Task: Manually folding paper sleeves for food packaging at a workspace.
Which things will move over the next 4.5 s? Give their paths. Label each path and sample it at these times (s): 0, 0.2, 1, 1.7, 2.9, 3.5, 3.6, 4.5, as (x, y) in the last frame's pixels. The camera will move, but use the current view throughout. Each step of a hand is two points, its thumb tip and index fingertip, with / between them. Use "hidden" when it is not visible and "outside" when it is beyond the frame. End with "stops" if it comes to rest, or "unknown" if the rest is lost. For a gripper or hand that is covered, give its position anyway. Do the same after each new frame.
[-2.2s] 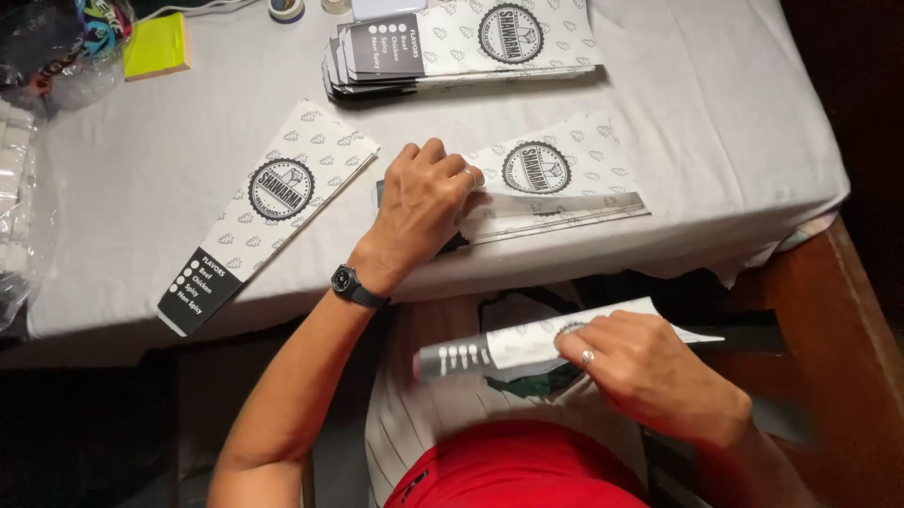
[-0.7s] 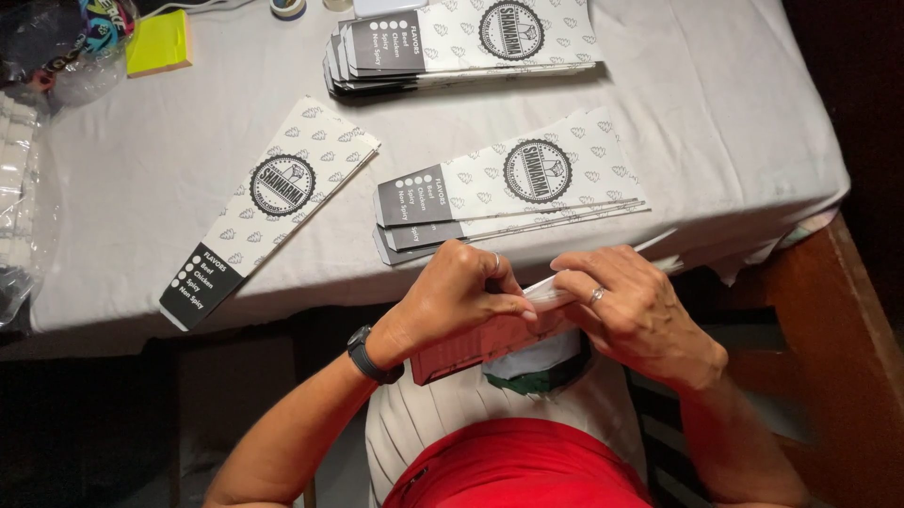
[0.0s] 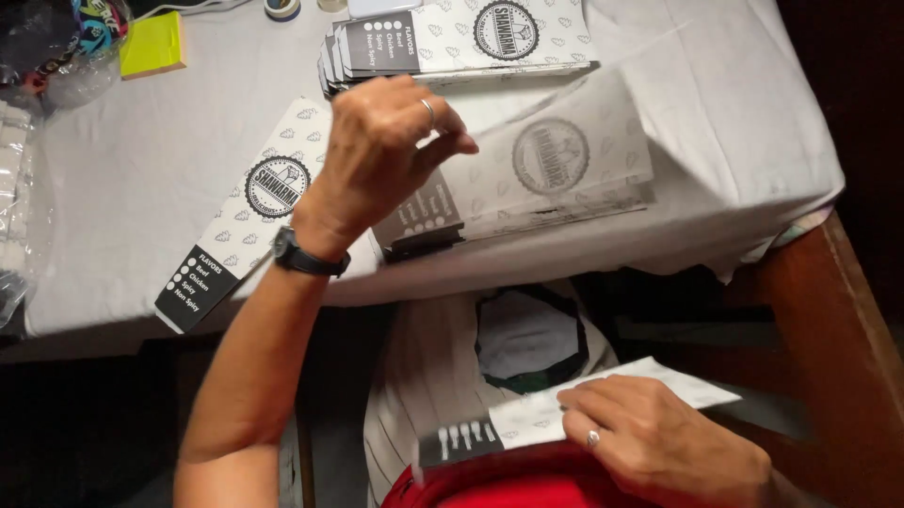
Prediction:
bunch of printed paper sleeves: (558, 413) (551, 376) (529, 314) (530, 376) (528, 323) (535, 335) (532, 363) (536, 322)
printed paper sleeve: (516, 167) (522, 176) (509, 190) hidden hidden hidden hidden hidden
printed paper sleeve: hidden hidden hidden hidden hidden (541, 272) (537, 245) (507, 190)
left hand: (486, 137)/(445, 140) (487, 180)/(453, 187) (522, 303)/(519, 298) (482, 141)/(447, 137) (518, 303)/(514, 297) (509, 268)/(505, 272) (505, 223)/(483, 220) (523, 310)/(505, 314)
right hand: (569, 422)/(586, 424) (578, 387)/(587, 403) (563, 298)/(539, 290) (559, 416)/(573, 421) (559, 303)/(535, 288) (583, 345)/(576, 339) (565, 413)/(578, 403) (565, 301)/(550, 300)

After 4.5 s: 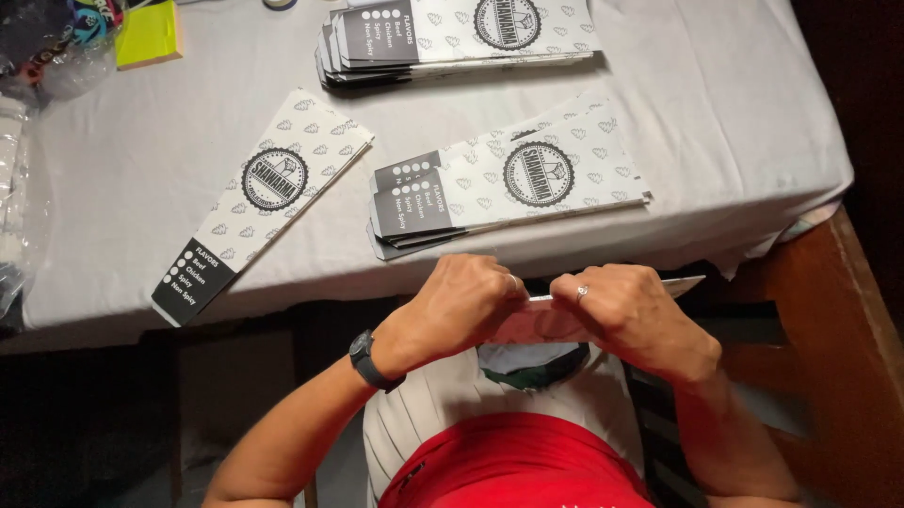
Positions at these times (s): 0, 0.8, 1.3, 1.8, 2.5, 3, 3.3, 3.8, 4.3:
bunch of printed paper sleeves: (537, 317) (525, 336) (533, 343) (540, 381) (543, 315) (539, 329) (524, 334) (535, 362) (539, 364)
printed paper sleeve: hidden hidden hidden hidden hidden hidden hidden (513, 190) (512, 164)
left hand: (524, 304)/(506, 309) (537, 314)/(522, 302) (554, 316)/(535, 306) (494, 101)/(446, 108) (545, 319)/(520, 299) (518, 303)/(515, 302) (528, 315)/(524, 308) (482, 129)/(445, 143) (505, 222)/(460, 188)
right hand: (567, 296)/(552, 295) (561, 301)/(546, 294) (562, 308)/(561, 304) (561, 425)/(573, 427) (569, 300)/(566, 311) (555, 304)/(541, 289) (553, 297)/(538, 286) (561, 400)/(561, 397) (575, 344)/(572, 364)

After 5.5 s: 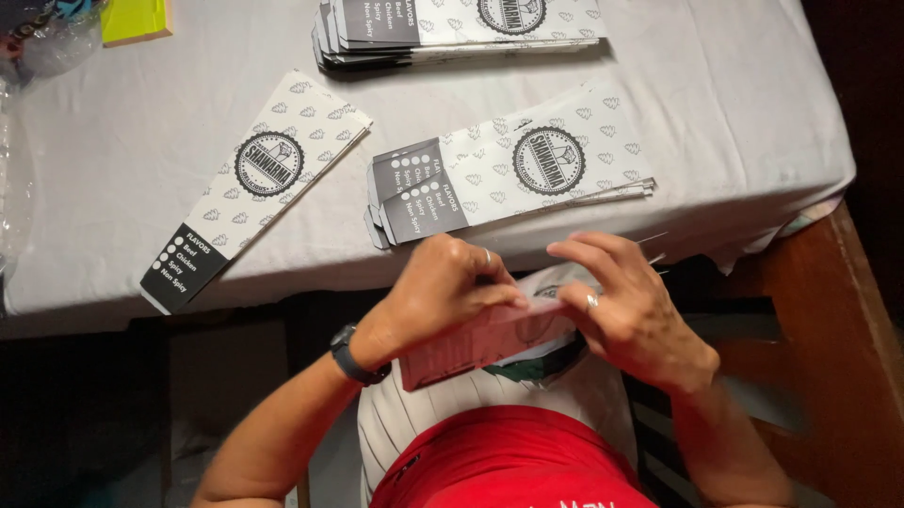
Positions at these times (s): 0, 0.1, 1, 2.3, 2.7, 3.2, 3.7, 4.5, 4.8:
bunch of printed paper sleeves: (516, 325) (530, 322) (525, 333) (543, 343) (551, 409) (567, 149) (502, 175) (493, 177) (493, 177)
printed paper sleeve: hidden (536, 251) (508, 165) (508, 165) hidden hidden hidden hidden hidden
printed paper sleeve: hidden hidden hidden (551, 220) (505, 151) hidden hidden hidden hidden
left hand: (522, 299)/(511, 294) (507, 254)/(487, 250) (524, 254)/(482, 217) (494, 206)/(479, 214) (472, 148)/(441, 156) (321, 150)/(336, 147) (463, 250)/(452, 131) (301, 203)/(257, 166) (287, 232)/(266, 209)
right hand: (551, 298)/(561, 294) (568, 340)/(568, 336) (565, 313)/(553, 306) (564, 377)/(592, 377) (605, 429)/(603, 420) (609, 164)/(581, 137) (556, 239)/(497, 131) (525, 217)/(511, 135) (537, 211)/(526, 120)

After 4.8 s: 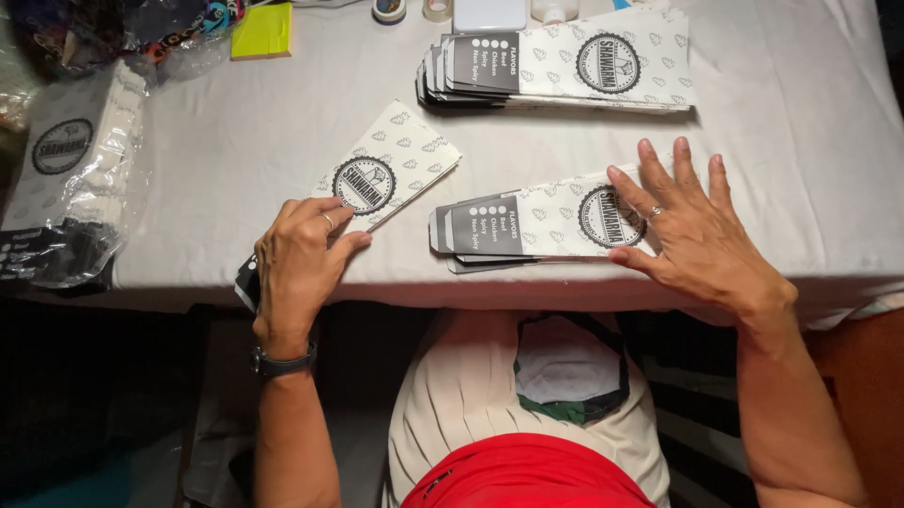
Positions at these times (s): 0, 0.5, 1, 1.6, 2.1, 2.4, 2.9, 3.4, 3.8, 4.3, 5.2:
bunch of printed paper sleeves: (350, 198) (401, 170) (613, 296) (581, 433) (589, 386) (589, 346) (580, 354) (609, 437) (599, 389) (597, 343) (602, 407)
printed paper sleeve: hidden hidden hidden hidden hidden hidden hidden (606, 214) (590, 195) (584, 200) hidden
left hand: (366, 241)/(352, 218) (318, 199)/(324, 207) (580, 292)/(562, 283) (585, 141)/(546, 140) (601, 255)/(598, 208) (561, 324)/(561, 325) (582, 341)/(577, 331) (586, 154)/(552, 154) (577, 255)/(561, 195) (573, 312)/(571, 313) (585, 145)/(547, 136)
right hand: (609, 256)/(610, 169) (672, 258)/(677, 170) (635, 316)/(641, 275) (637, 480)/(630, 484) (648, 364)/(641, 366) (629, 335)/(629, 318) (626, 330)/(611, 319) outside/(635, 477) (642, 401)/(637, 401) (637, 320)/(624, 315) outside/(625, 479)

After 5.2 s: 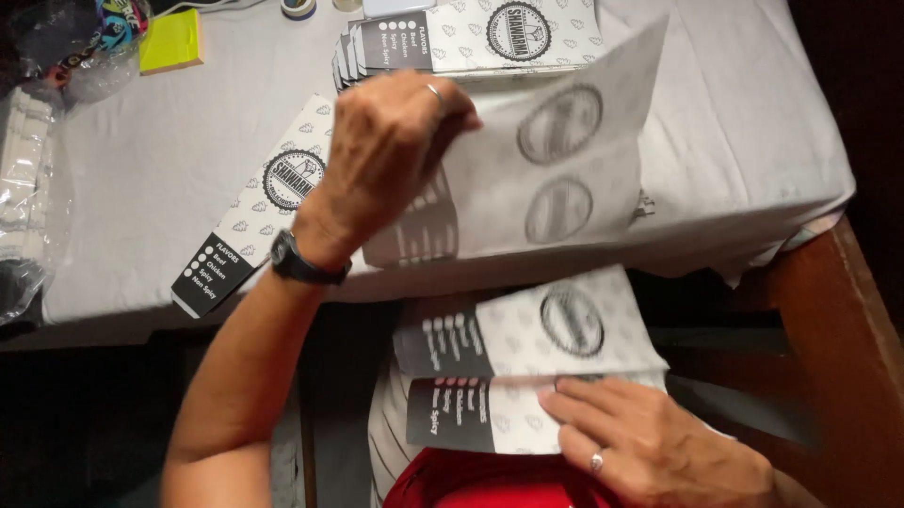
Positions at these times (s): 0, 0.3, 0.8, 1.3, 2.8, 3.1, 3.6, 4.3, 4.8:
bunch of printed paper sleeves: (544, 374) (549, 389) (550, 310) (534, 322) (534, 318) (541, 319) (549, 426) (541, 313) (541, 318)
printed paper sleeve: hidden hidden hidden hidden hidden (541, 285) (513, 157) (500, 161) (500, 161)
left hand: (486, 119)/(451, 116) (475, 147)/(464, 161) (521, 293)/(520, 294) (535, 301)/(524, 294) (522, 299)/(517, 291) (521, 280)/(510, 273) (479, 107)/(458, 123) (520, 295)/(514, 293) (520, 255)/(513, 250)
right hand: (573, 471)/(574, 440) (573, 400)/(584, 411) (588, 288)/(582, 286) (568, 296)/(567, 299) (567, 285)/(554, 283) (559, 308)/(569, 298) (576, 380)/(590, 409) (567, 286)/(547, 283) (571, 325)/(579, 329)

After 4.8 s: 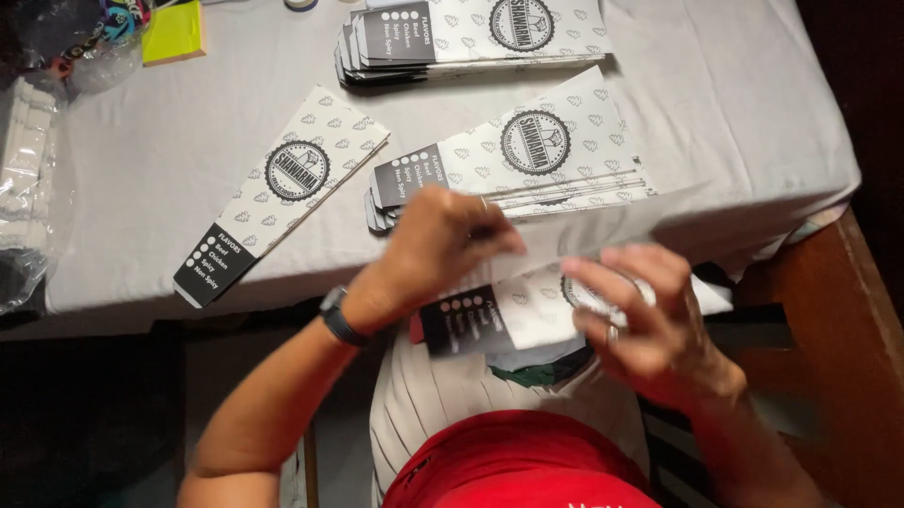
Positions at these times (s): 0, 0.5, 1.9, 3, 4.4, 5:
bunch of printed paper sleeves: (544, 310) (543, 425) (540, 321) (552, 299) (551, 375) (536, 310)
printed paper sleeve: (551, 240) (521, 140) hidden hidden hidden hidden
printed paper sleeve: hidden hidden (533, 183) (507, 153) hidden hidden
left hand: (523, 248)/(516, 242) (480, 118)/(451, 131) (497, 151)/(472, 157) (540, 301)/(526, 298) (511, 205)/(479, 171) (513, 292)/(505, 287)
right hand: (574, 317)/(582, 321) (600, 371)/(588, 398) (577, 371)/(583, 370) (570, 282)/(576, 292) (589, 343)/(588, 362) (577, 286)/(554, 270)

